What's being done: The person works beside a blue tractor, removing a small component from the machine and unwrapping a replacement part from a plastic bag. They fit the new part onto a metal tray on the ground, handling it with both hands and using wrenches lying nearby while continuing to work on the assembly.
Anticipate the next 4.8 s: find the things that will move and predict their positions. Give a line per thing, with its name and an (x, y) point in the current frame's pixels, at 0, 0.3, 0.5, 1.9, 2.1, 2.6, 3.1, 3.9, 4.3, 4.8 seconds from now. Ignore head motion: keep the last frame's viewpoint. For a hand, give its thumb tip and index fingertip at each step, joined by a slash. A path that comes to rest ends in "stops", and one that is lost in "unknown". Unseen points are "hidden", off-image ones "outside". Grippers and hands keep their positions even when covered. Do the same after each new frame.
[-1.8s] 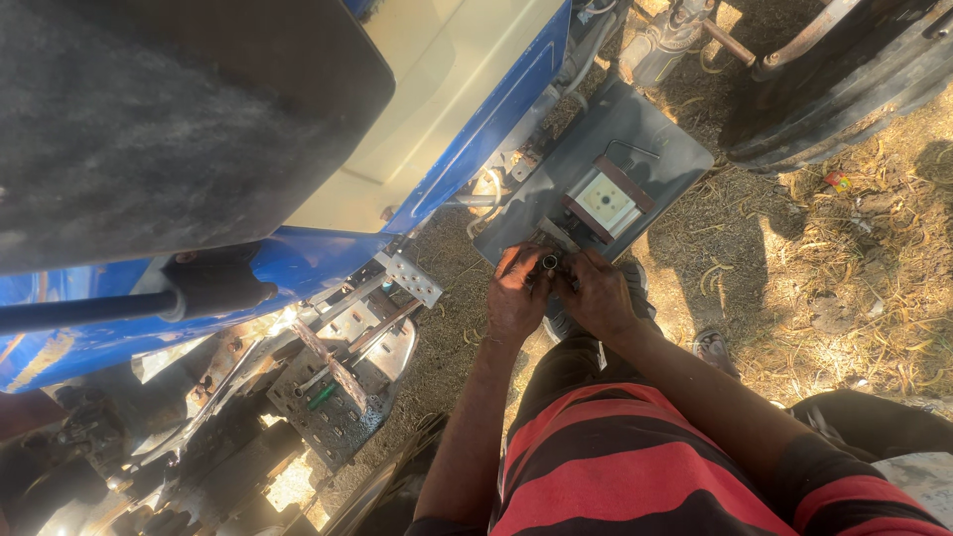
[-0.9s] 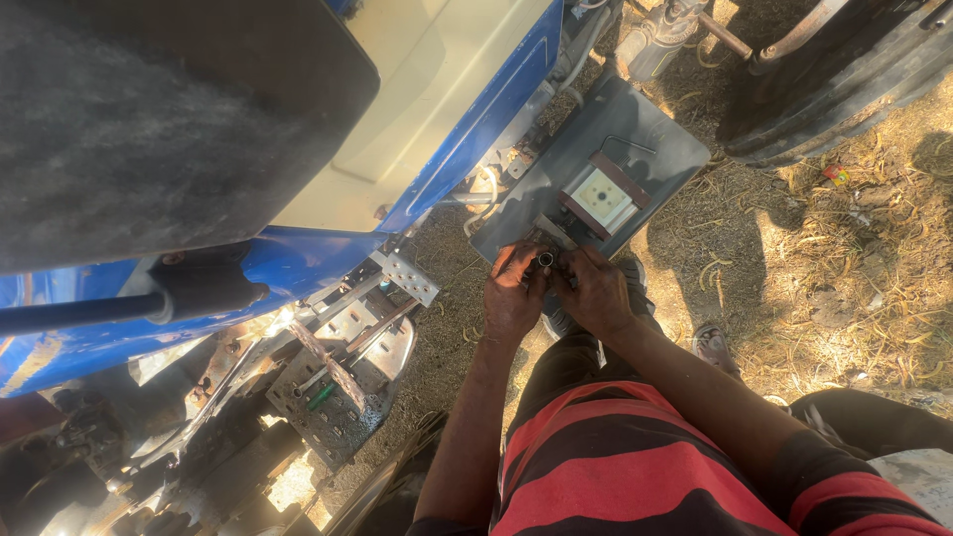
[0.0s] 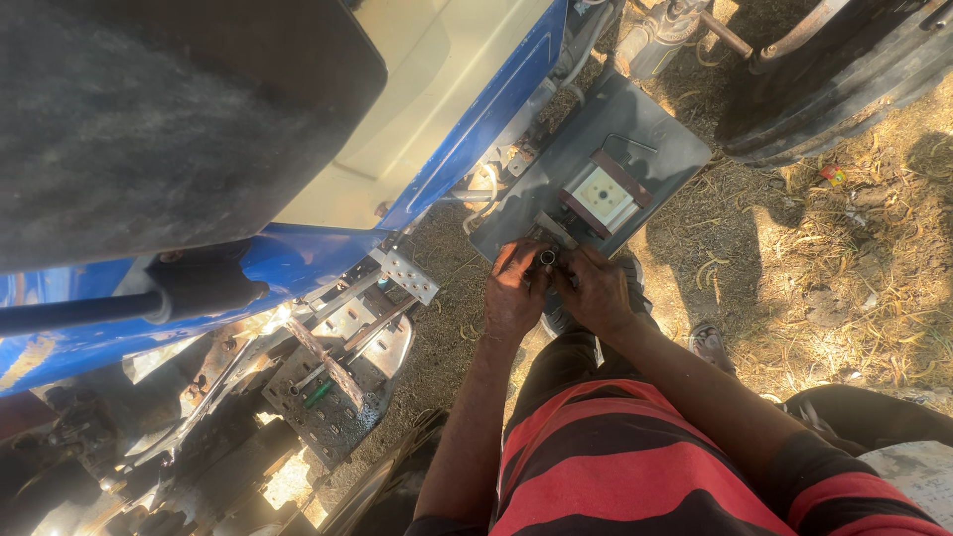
left hand: (546, 266)/(547, 245) (545, 267)/(546, 246) (546, 268)/(546, 245) (547, 269)/(547, 247) (548, 270)/(548, 248) (547, 271)/(548, 249) (542, 272)/(542, 250) (544, 270)/(538, 262) stops
right hand: (555, 271)/(563, 261) (554, 272)/(563, 263) (555, 273)/(563, 261) (557, 272)/(565, 262) (558, 272)/(567, 263) (557, 274)/(563, 261) (560, 274)/(554, 246) stops

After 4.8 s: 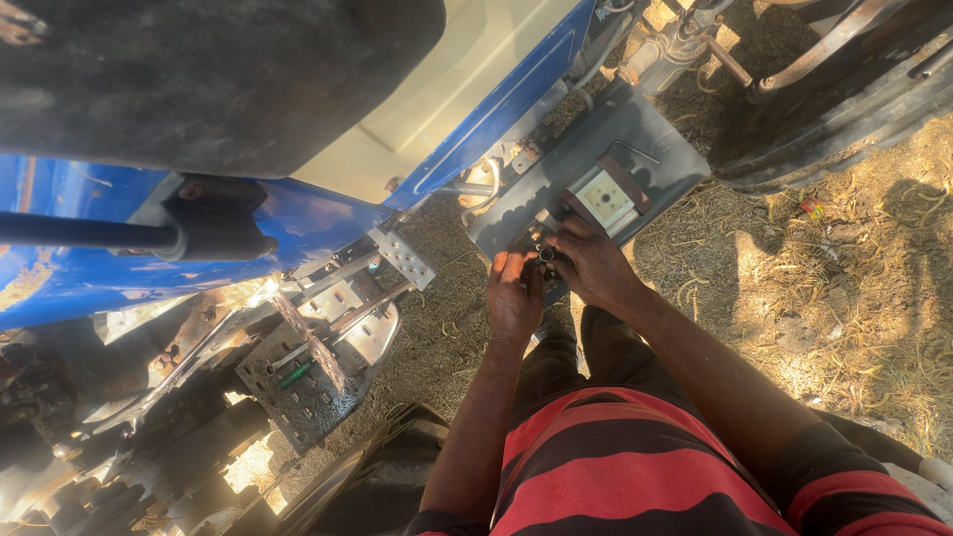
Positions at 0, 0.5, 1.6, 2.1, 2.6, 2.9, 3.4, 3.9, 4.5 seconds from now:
left hand: (537, 268)/(532, 256) (539, 267)/(532, 256) (530, 256)/(534, 235) (529, 256)/(534, 236) (526, 255)/(536, 234) (523, 254)/(535, 235) stops
right hand: (556, 264)/(549, 241) (555, 264)/(542, 238) (555, 264)/(540, 237) (551, 265)/(539, 242) (550, 266)/(542, 243) (548, 265)/(539, 242) (544, 267)/(546, 244) (540, 270)/(548, 248) (537, 275)/(556, 257)

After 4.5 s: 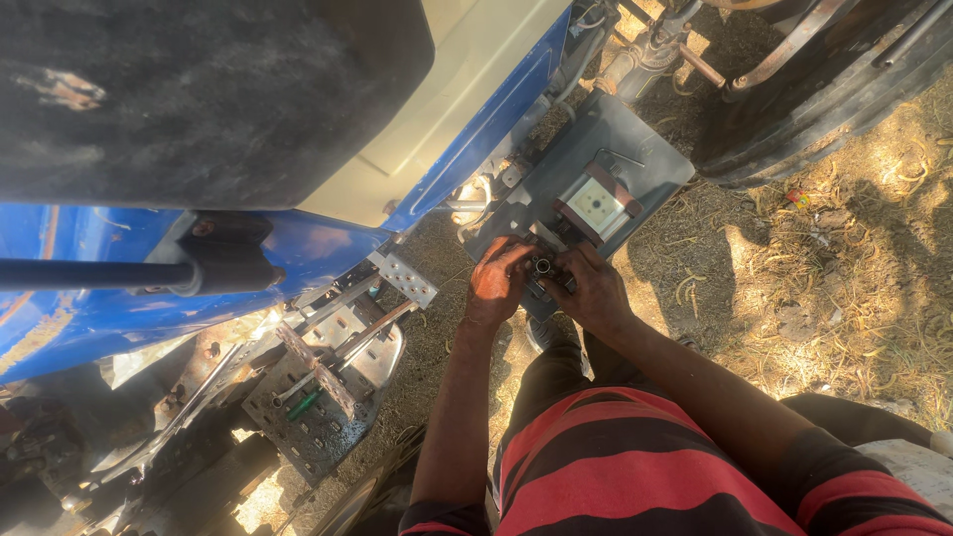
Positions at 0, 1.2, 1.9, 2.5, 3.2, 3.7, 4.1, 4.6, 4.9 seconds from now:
small metal flanged pipe fitting: (542, 266) (541, 265) (539, 267) (539, 265) (540, 264) (540, 261) (582, 261) (673, 181) (675, 138)
left hand: (519, 266)/(535, 246) (524, 263)/(532, 245) (522, 263)/(533, 250) (521, 263)/(528, 247) (519, 261)/(532, 248) (520, 259)/(531, 244) (516, 287)/(515, 267) (516, 312)/(514, 295) (520, 311)/(515, 296)
right hand: (541, 282)/(558, 263) (533, 274)/(548, 258) (546, 277)/(555, 265) (540, 275)/(545, 257) (539, 274)/(544, 253) (539, 271)/(545, 252) (577, 272)/(583, 253) (673, 193)/(683, 182) (672, 143)/(681, 132)

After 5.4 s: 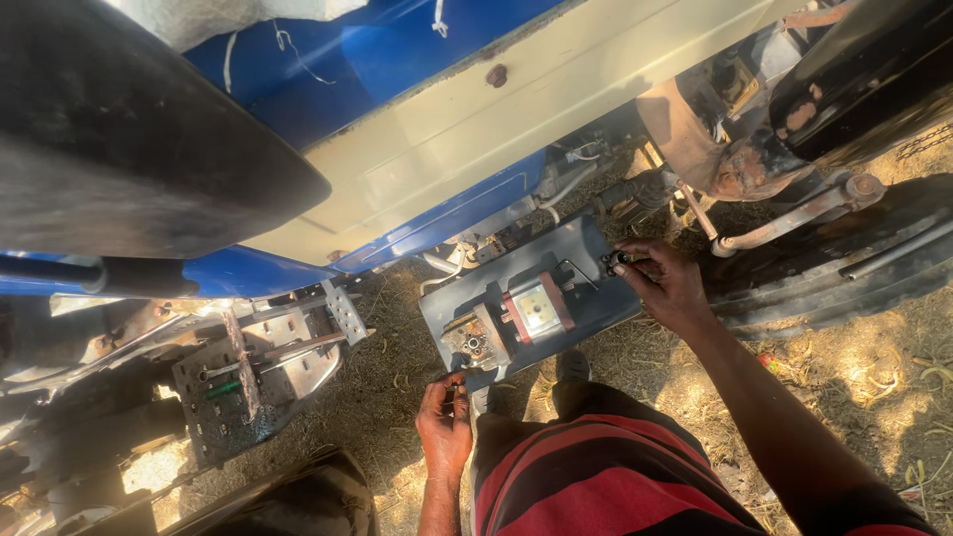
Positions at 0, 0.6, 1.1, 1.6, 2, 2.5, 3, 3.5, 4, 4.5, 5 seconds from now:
small metal flanged pipe fitting: (616, 261) (619, 293) (601, 292) (596, 289) (603, 285) (609, 252) (612, 250) (599, 252) stops
left hand: (462, 390)/(463, 376) (612, 320)/(610, 293) (591, 301)/(593, 289) (588, 297)/(589, 286) (599, 309)/(598, 285) (573, 309)/(564, 280) (476, 364)/(473, 353) (474, 372)/(471, 360) (550, 338)/(524, 292) (548, 323)/(533, 288) (550, 321)/(532, 284)
right hand: (619, 270)/(621, 250) (626, 291)/(620, 280) (620, 292)/(613, 286) (613, 290)/(608, 286) (615, 292)/(607, 265) (623, 266)/(618, 235) (610, 255)/(610, 234) (594, 256)/(593, 240) (588, 261)/(585, 246) (592, 262)/(588, 241) (594, 265)/(590, 238)

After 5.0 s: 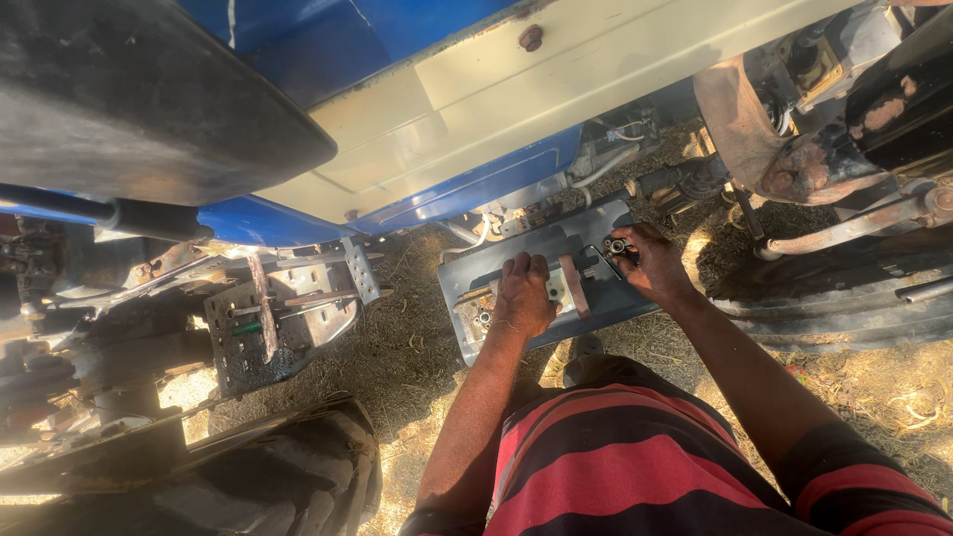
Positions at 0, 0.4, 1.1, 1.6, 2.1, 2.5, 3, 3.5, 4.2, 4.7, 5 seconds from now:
small metal flanged pipe fitting: (616, 246) (617, 244) (617, 245) (617, 245) (617, 245) (617, 245) (617, 245) (617, 245) (631, 245) (562, 289) (546, 296)
pale yellow square cover sticker: (555, 290) (555, 290) (555, 290) (555, 290) (556, 290) (557, 290) (553, 285) (419, 365) hidden hidden hidden
left hand: (556, 308)/(542, 269) (557, 309)/(546, 269) (558, 307)/(550, 277) (548, 288)/(545, 281) (552, 296)/(542, 274) (545, 284)/(543, 280) (547, 277)/(546, 275) (408, 351)/(409, 347) (397, 379)/(388, 365) (522, 316)/(515, 292) (531, 319)/(516, 281)
right hand: (610, 257)/(609, 228) (613, 257)/(614, 220) (606, 282)/(617, 247) (572, 322)/(573, 288) (571, 322)/(572, 286) (573, 323)/(576, 287) (574, 322)/(579, 289) (624, 274)/(629, 251) (628, 258)/(630, 237) (565, 299)/(559, 278) (547, 306)/(543, 285)

